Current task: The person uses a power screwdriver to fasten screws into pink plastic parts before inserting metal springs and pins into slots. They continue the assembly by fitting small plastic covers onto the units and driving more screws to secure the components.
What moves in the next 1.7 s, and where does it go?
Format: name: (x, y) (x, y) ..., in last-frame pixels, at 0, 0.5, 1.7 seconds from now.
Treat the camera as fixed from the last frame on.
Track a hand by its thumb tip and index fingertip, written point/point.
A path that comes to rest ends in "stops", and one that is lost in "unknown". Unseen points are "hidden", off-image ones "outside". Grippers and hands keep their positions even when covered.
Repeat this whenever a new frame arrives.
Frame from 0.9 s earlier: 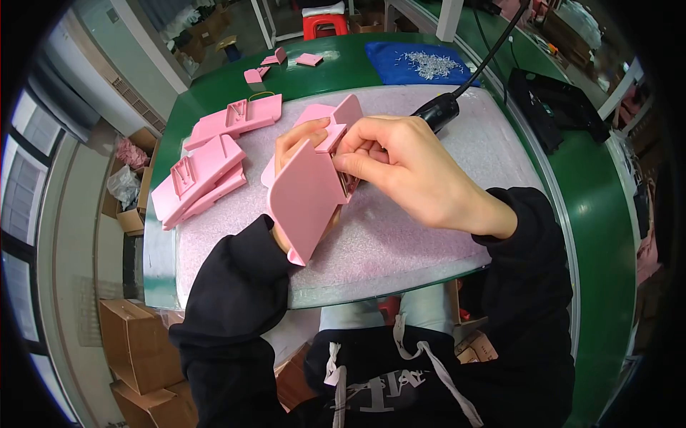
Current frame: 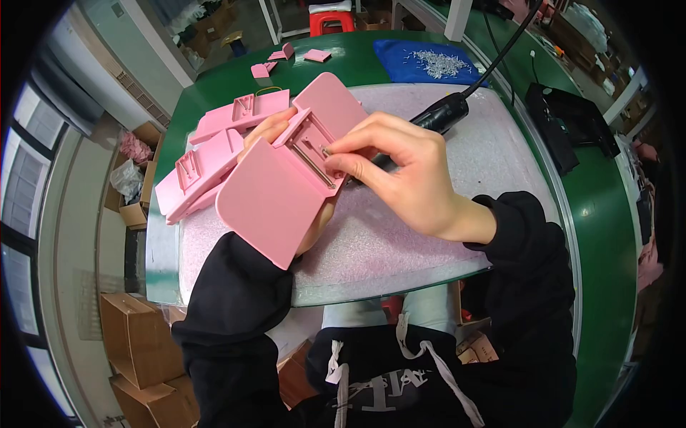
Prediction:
pink plastic folding stand: (303, 158) (313, 162) (319, 138)
small metal screw: (325, 151) (330, 138) hidden
left hand: (336, 169)/(302, 120) (345, 171)/(313, 121) (338, 180)/(334, 149)
right hand: (337, 159)/(341, 150) (343, 142)/(345, 137) (354, 170)/(328, 101)

